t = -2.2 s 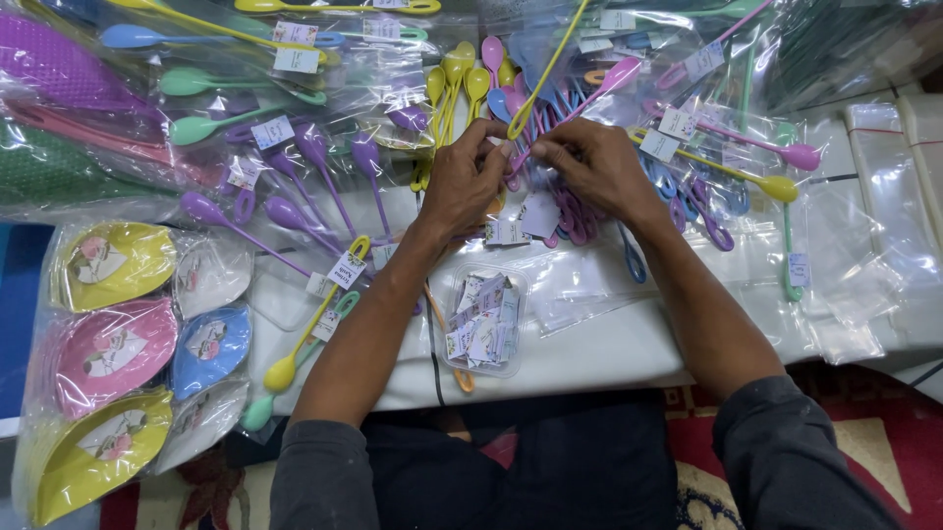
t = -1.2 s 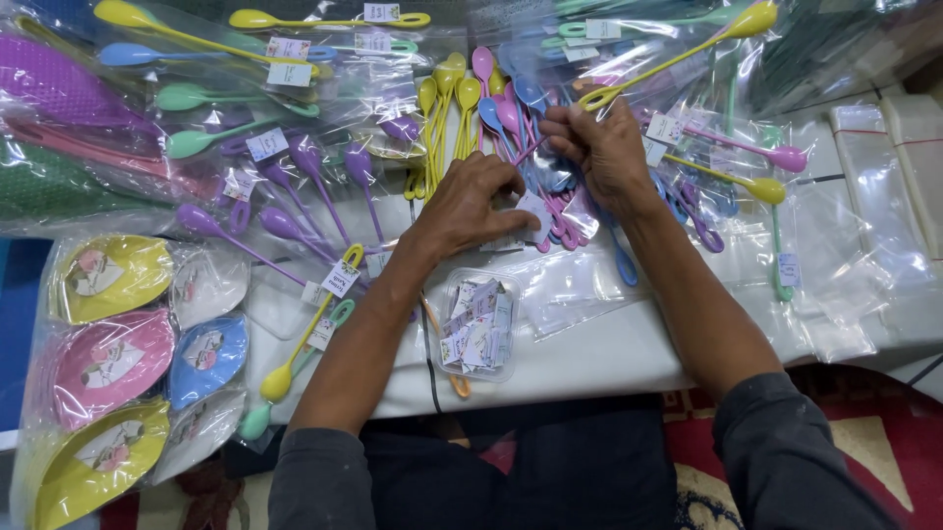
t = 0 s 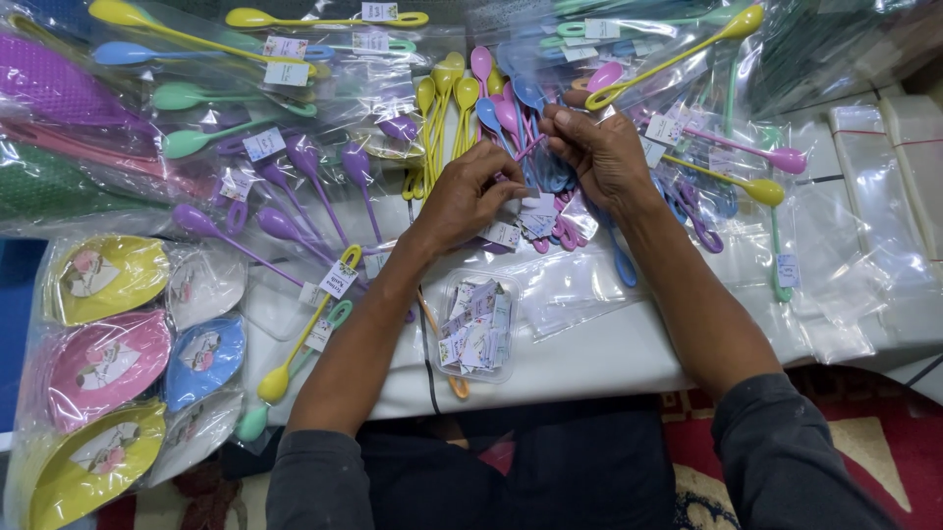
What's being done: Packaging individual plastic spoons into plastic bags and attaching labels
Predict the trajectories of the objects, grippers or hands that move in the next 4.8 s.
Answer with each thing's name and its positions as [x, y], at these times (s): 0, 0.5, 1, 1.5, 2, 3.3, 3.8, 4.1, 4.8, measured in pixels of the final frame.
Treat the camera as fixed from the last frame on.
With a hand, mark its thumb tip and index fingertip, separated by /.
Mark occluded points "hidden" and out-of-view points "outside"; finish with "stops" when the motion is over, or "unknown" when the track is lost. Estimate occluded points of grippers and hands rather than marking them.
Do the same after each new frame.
yellow long-handled plastic spoon: [675, 60] [663, 70] [651, 80] [648, 85] [645, 91] [642, 94] [639, 79] stops
clear narrow plastic bag: [656, 71] [643, 80] [629, 89] [626, 94] [624, 98] [623, 101] [621, 90] stops
small white paper label: [528, 200] [508, 148] [506, 145] [501, 147] [496, 139] [503, 151] [502, 152] [502, 151] [496, 148]
left hand: [521, 192]/[516, 189] [509, 158]/[502, 121] [501, 147]/[493, 138] [497, 145]/[484, 144] [492, 144]/[480, 145] [496, 150]/[486, 154] [498, 148]/[491, 156] [499, 150]/[486, 152] [482, 141]/[477, 137]
right hand: [565, 116]/[566, 96] [555, 121]/[558, 109] [543, 127]/[547, 118] [536, 131]/[540, 119] [541, 129]/[540, 119] [540, 128]/[533, 124] [534, 131]/[534, 131] [533, 131]/[533, 125] [535, 133]/[537, 123]

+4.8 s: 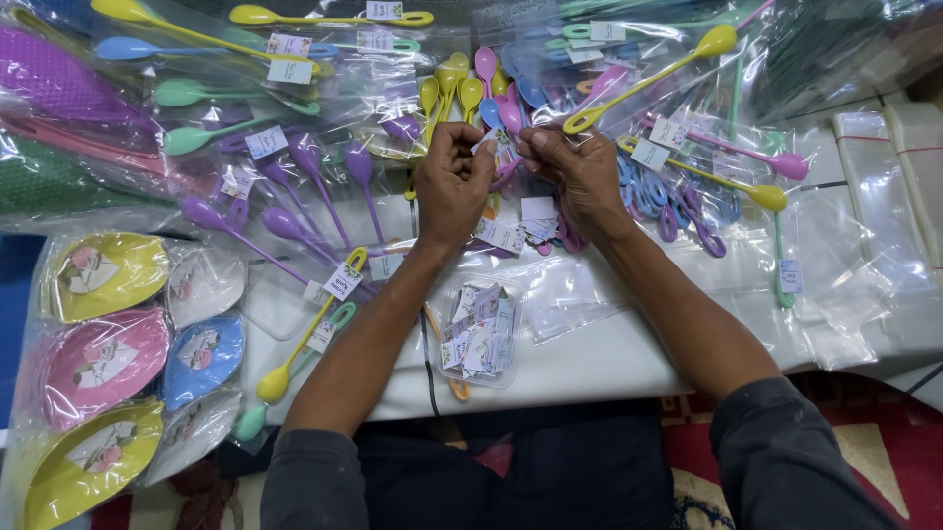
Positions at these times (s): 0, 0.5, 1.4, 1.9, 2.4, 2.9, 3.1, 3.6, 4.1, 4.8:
yellow long-handled plastic spoon: [650, 81] [647, 81] [654, 80] [643, 74] [642, 75] [626, 67] [622, 72] [634, 71] [631, 74] [644, 92]
clear narrow plastic bag: [631, 90] [630, 90] [635, 90] [625, 86] [624, 87] [611, 81] [609, 83] [616, 84] [615, 84] [626, 97]
small white paper label: [500, 149] [513, 166] [508, 157] [504, 150] [507, 149] [501, 152] [499, 153] [506, 155] [516, 146] [529, 129]
left hand: [486, 142]/[481, 138] [508, 162]/[507, 153] [499, 153]/[499, 143] [495, 149]/[493, 138] [498, 152]/[499, 137] [494, 153]/[497, 141] [495, 156]/[495, 145] [510, 162]/[502, 154] [503, 154]/[490, 148] [511, 156]/[512, 136]
right hand: [539, 134]/[541, 124] [533, 141]/[540, 124] [538, 135]/[546, 130] [526, 144]/[534, 139] [520, 146]/[530, 133] [538, 129]/[532, 114] [587, 104]/[556, 104] [566, 121]/[547, 109] [543, 136]/[548, 120] [555, 123]/[561, 110]

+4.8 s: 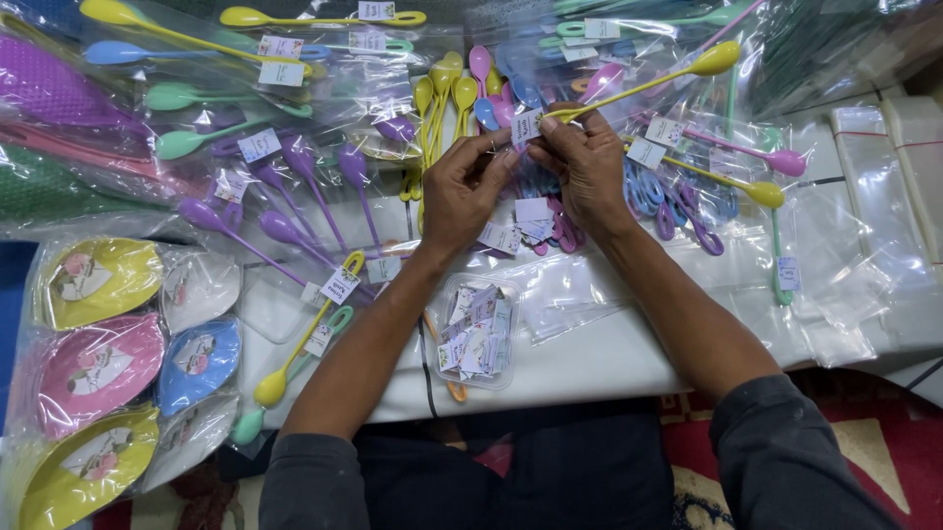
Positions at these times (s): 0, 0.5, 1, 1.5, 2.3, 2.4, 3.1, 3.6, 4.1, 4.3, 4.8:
yellow long-handled plastic spoon: [641, 88] [637, 89] [634, 89] [622, 86] [613, 88] [614, 87] [611, 87] [611, 88] [585, 70] [562, 54] [467, 39]
clear narrow plastic bag: [623, 94] [621, 95] [618, 95] [611, 92] [603, 93] [603, 93] [601, 93] [602, 93] [582, 76] [559, 62] [472, 54]
small white paper label: [526, 127] [527, 126] [527, 125] [546, 124] [549, 129] [550, 127] [555, 122] [559, 121] [555, 122] [540, 124] [493, 104]
left hand: [508, 154]/[509, 134] [506, 152]/[507, 137] [509, 152]/[509, 135] [520, 170]/[525, 143] [519, 168]/[534, 156] [518, 168]/[532, 156] [514, 162]/[531, 143] [517, 162]/[530, 155] [515, 158]/[511, 154] [507, 159]/[509, 160] [496, 146]/[489, 142]
right hand: [552, 121]/[558, 108] [555, 122]/[559, 109] [556, 121]/[558, 108] [545, 129]/[550, 117] [580, 110]/[547, 109] [578, 112]/[548, 111] [592, 104]/[548, 103] [553, 122]/[556, 104] [540, 128]/[534, 115] [528, 144]/[531, 117] [509, 166]/[508, 129]

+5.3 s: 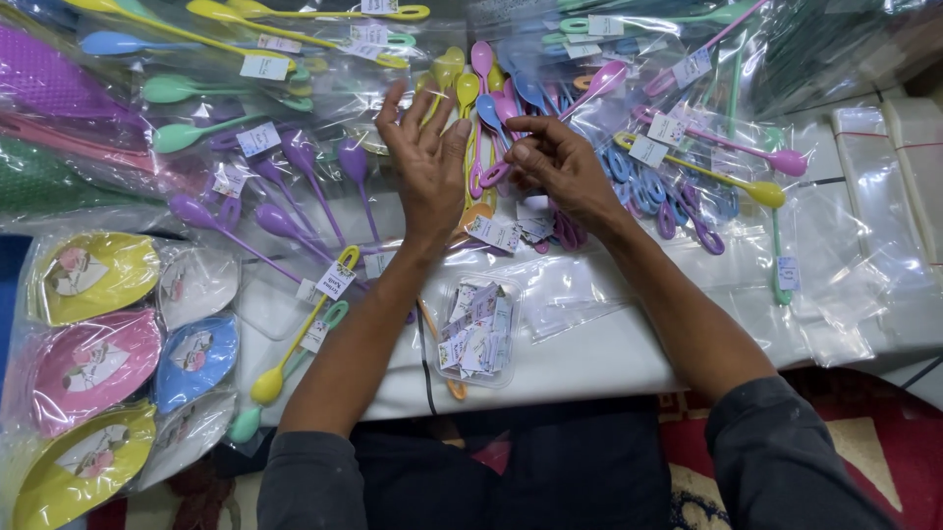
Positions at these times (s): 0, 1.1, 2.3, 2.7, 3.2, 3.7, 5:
yellow long-handled plastic spoon: [299, 37] [258, 16] stops
clear narrow plastic bag: [309, 40] [267, 19] stops
small white paper label: [365, 43] [323, 25] stops
yellow long-handled plastic spoon: hidden hidden hidden hidden hidden [476, 114] [492, 131]
clear narrow plastic bag: hidden hidden hidden hidden hidden [634, 90] [578, 114]
left hand: [464, 131]/[403, 88] [497, 135]/[466, 73] [502, 149]/[501, 138] [497, 149]/[504, 144] [477, 155]/[487, 137] [467, 155]/[474, 126] [508, 148]/[510, 153]
right hand: [515, 155]/[508, 125] [537, 136]/[528, 120] [521, 169]/[533, 170] [534, 180]/[522, 152] [552, 155]/[537, 151] [586, 118]/[587, 87] [524, 154]/[521, 139]

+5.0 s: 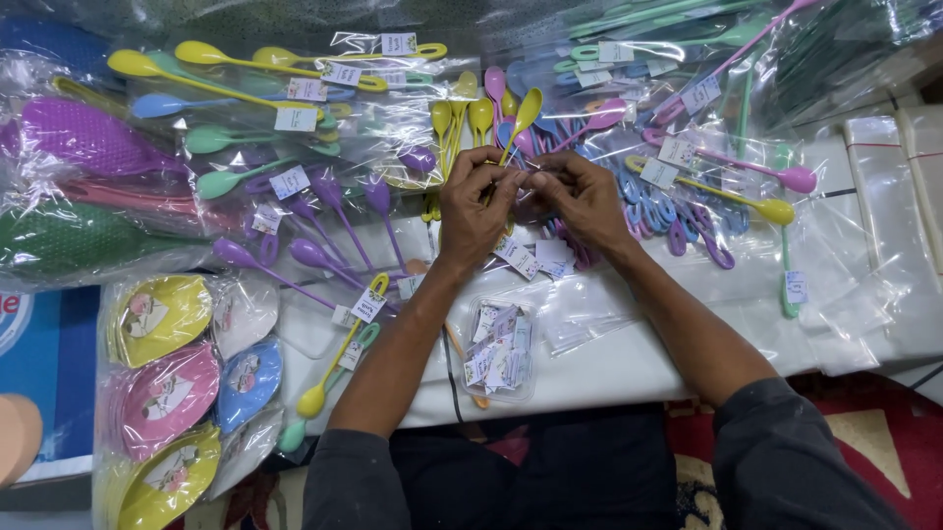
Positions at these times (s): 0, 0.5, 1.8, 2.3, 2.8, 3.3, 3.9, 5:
yellow long-handled plastic spoon: [504, 156] [514, 155] [529, 174] [527, 173] [529, 175] [534, 176] [557, 149] [628, 116]
clear narrow plastic bag: [586, 135] [602, 125] [646, 110] [646, 109] [650, 111] [647, 104] [645, 109] [633, 114]
left hand: [519, 172]/[521, 175] [518, 178]/[528, 160] [521, 193]/[541, 163] [520, 193]/[539, 161] [521, 193]/[541, 164] [524, 188]/[515, 166] [523, 180]/[516, 156] [521, 185]/[528, 163]
right hand: [535, 174]/[532, 158] [564, 152]/[565, 133] [604, 128]/[598, 132] [601, 128]/[595, 136] [599, 126]/[580, 132] [579, 140]/[583, 129] [608, 126]/[596, 125] [586, 138]/[581, 130]

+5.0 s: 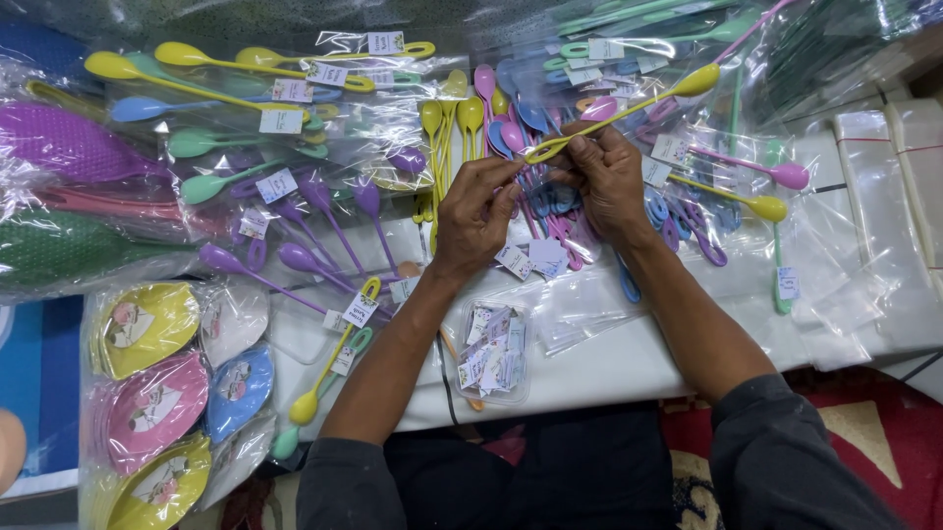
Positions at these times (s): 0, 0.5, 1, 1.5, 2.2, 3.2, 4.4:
yellow long-handled plastic spoon: [622, 115] [642, 105] [618, 110] [604, 110] [604, 125] [617, 121] [656, 96]
clear narrow plastic bag: [626, 113] [631, 109] [607, 115] [592, 115] [593, 130] [604, 127] [636, 107]
small white paper label: [548, 255] [548, 255] [548, 255] [548, 232] [548, 201] [518, 182] [511, 179]
left hand: [515, 185]/[522, 164] [534, 202]/[539, 159] [495, 172]/[512, 144] [492, 171]/[506, 144] [512, 187]/[501, 166] [514, 180]/[512, 177] [505, 182]/[519, 165]
right hand: [580, 137]/[574, 129] [549, 161]/[549, 148] [532, 186]/[537, 164] [542, 254]/[529, 234] [549, 185]/[548, 171] [558, 159]/[540, 168] [541, 174]/[541, 158]

